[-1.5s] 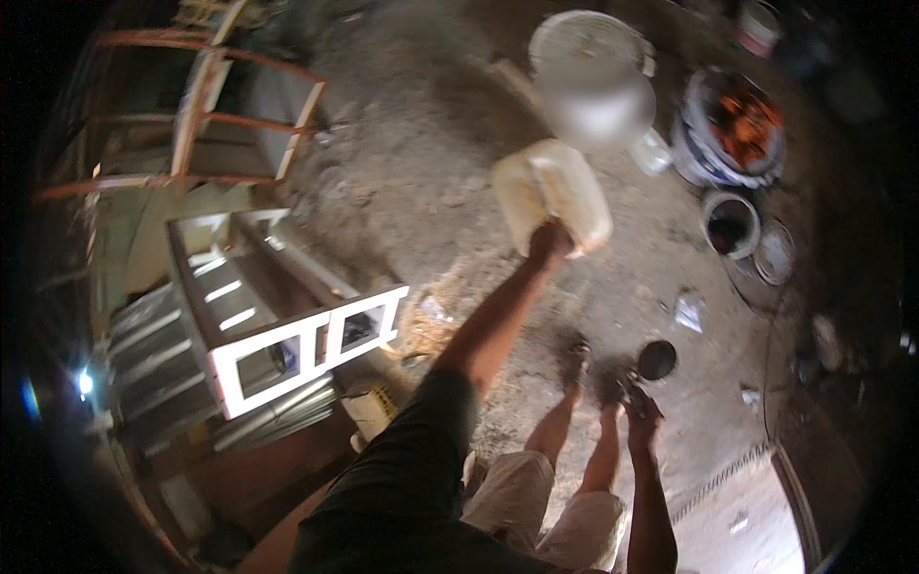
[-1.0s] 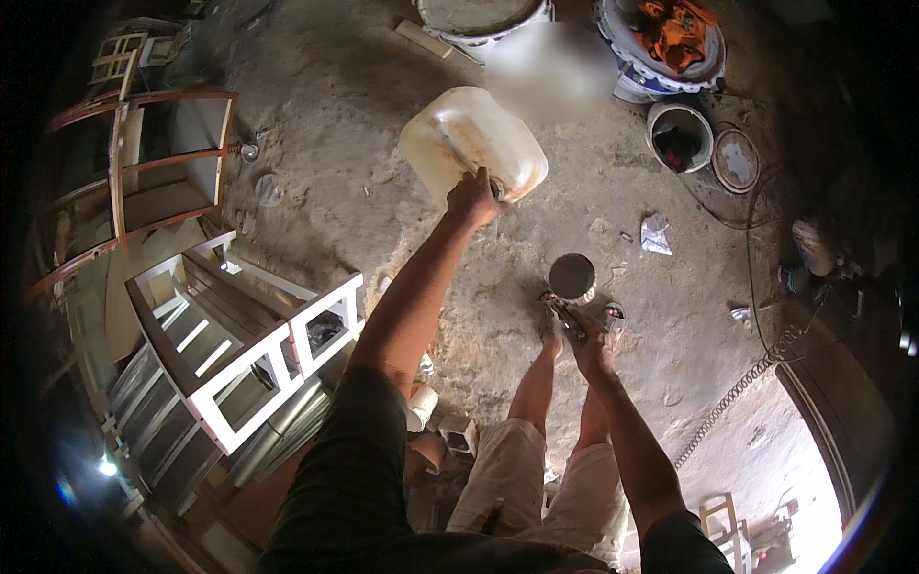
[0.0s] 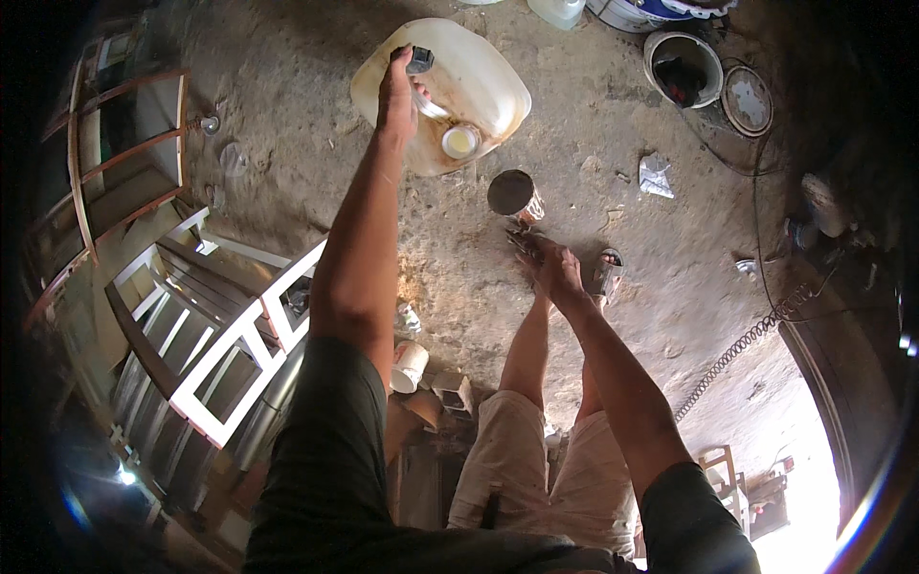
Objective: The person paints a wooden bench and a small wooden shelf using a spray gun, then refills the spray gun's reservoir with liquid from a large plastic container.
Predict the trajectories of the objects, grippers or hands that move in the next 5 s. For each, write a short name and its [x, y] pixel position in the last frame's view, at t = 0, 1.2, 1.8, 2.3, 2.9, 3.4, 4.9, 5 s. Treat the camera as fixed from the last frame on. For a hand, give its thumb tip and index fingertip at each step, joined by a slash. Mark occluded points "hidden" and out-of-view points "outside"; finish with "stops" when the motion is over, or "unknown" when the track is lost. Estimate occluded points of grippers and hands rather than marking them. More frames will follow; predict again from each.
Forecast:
large white plastic jerrycan: [442, 95] [510, 161] [522, 172] [524, 179] [523, 170] [502, 146] [430, 95] [430, 95]
metal spray gun with paint cup: [518, 212] [560, 268] [569, 270] [574, 270] [565, 266] [552, 252] [676, 381] [619, 440]
black jerrycan cap: [416, 60] [537, 220] [558, 243] [564, 248] [549, 231] [501, 170] [439, 140] [439, 140]
left hand: [406, 48]/[413, 61] [548, 222]/[534, 206] [565, 248]/[553, 231] [570, 253]/[557, 232] [553, 230]/[541, 215] [494, 162]/[497, 161] [556, 363]/[560, 339] [532, 399]/[553, 366]
right hand: [522, 256]/[528, 236] [560, 296]/[563, 283] [572, 299]/[575, 285] [573, 299]/[576, 287] [571, 297]/[572, 284] [563, 287]/[563, 264] [637, 445]/[634, 402] [634, 494]/[559, 439]

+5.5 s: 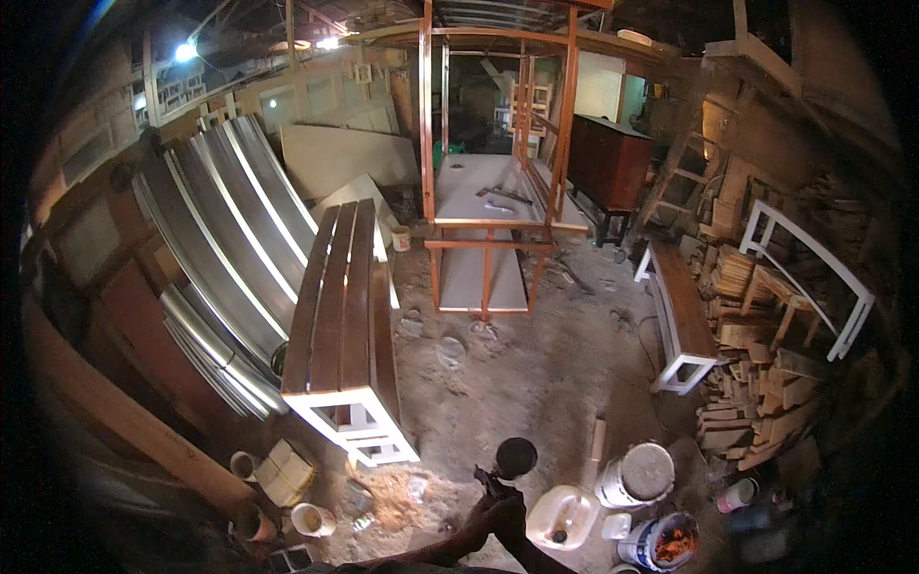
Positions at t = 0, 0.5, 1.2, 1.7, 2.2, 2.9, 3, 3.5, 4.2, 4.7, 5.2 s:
metal spray gun with paint cup: [505, 468] [435, 377] [461, 400] [448, 514] outside hidden hidden hidden hidden hidden hidden
purple and white toothbrush: [498, 208] [498, 208] [496, 205] [393, 336] [391, 484] hidden hidden hidden hidden hidden hidden
left hand: [506, 489]/[517, 496] [445, 412]/[442, 398] [472, 404]/[473, 406] [480, 507]/[479, 505] outside unknown
right hand: [477, 505]/[485, 487] [537, 339]/[540, 335] [519, 216]/[516, 211] [427, 344]/[424, 346] [402, 469]/[403, 459] unknown

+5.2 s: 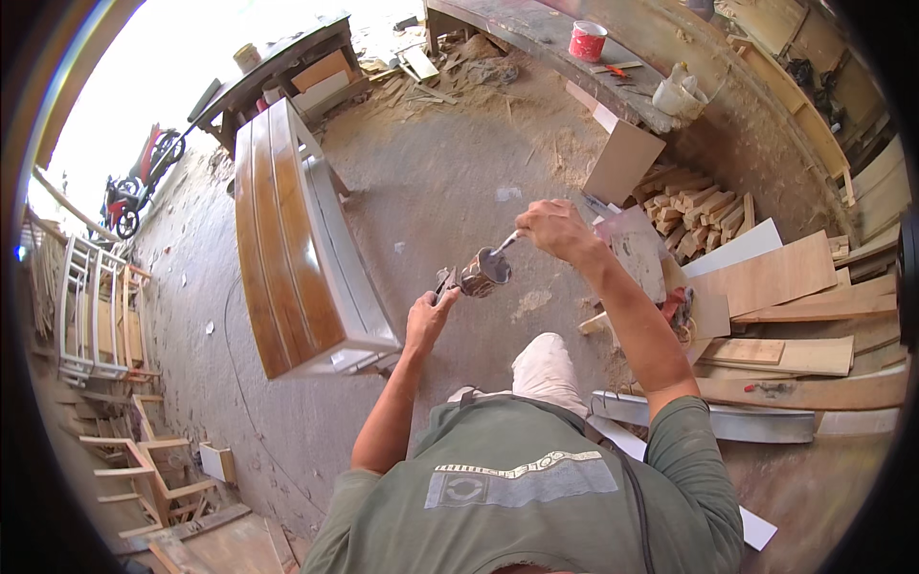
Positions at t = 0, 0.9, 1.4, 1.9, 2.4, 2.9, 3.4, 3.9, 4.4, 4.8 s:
metal spray gun with paint cup: [474, 277] [497, 98] [506, 51] [513, 32] [515, 18] [511, 10] stops
purple and white toothbrush: [507, 243] [522, 70] [527, 31] [527, 14] [530, 1] outside outside outside stops
left hand: [455, 290]/[438, 314] [489, 101]/[478, 119] [495, 51]/[484, 65] [502, 32]/[493, 44] [506, 18]/[501, 29] [502, 11]/[494, 20] [501, 11]/[494, 21] [500, 8]/[501, 18] stops
right hand: [523, 238]/[524, 238] [530, 64]/[530, 67] [532, 25]/[532, 27] [531, 12]/[533, 13] outside outside outside outside stops

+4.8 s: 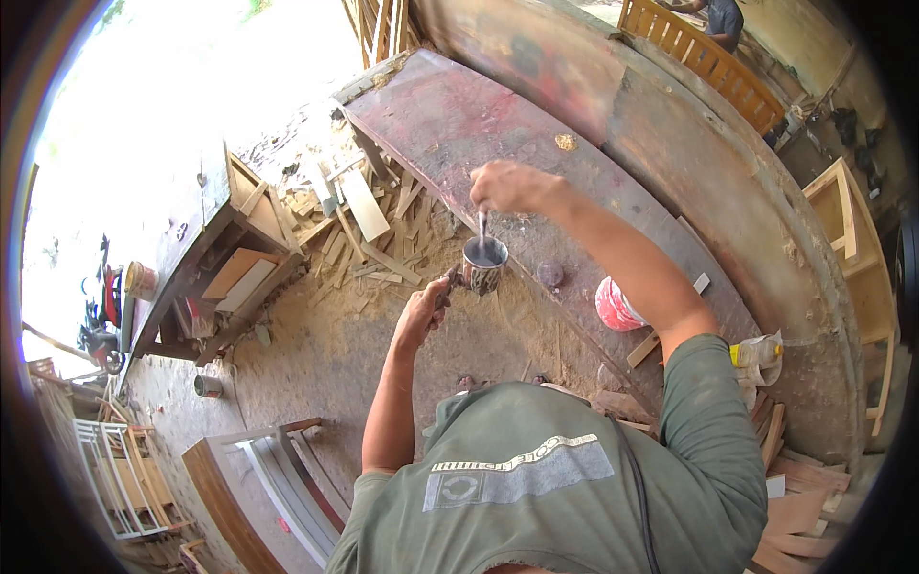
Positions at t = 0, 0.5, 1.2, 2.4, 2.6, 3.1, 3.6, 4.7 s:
metal spray gun with paint cup: [475, 268] [482, 267] [482, 265] [470, 270] [458, 274] [456, 295] [457, 296] [461, 289]
purple and white toothbrush: [482, 227] [491, 237] [486, 205] [483, 239] [488, 266] [505, 293] [502, 298] [507, 306]
left hand: [442, 277]/[448, 304] [444, 276]/[451, 302] [447, 274]/[455, 294] [442, 291]/[440, 308] [437, 298]/[439, 313] [442, 309]/[443, 322] [444, 306]/[440, 323] [446, 298]/[438, 315]
right hand: [483, 209]/[484, 208] [490, 226]/[492, 222] [485, 190]/[481, 185] [493, 218]/[501, 218] [498, 266]/[507, 264] [516, 297]/[529, 293] [500, 303]/[516, 301] [512, 309]/[525, 309]

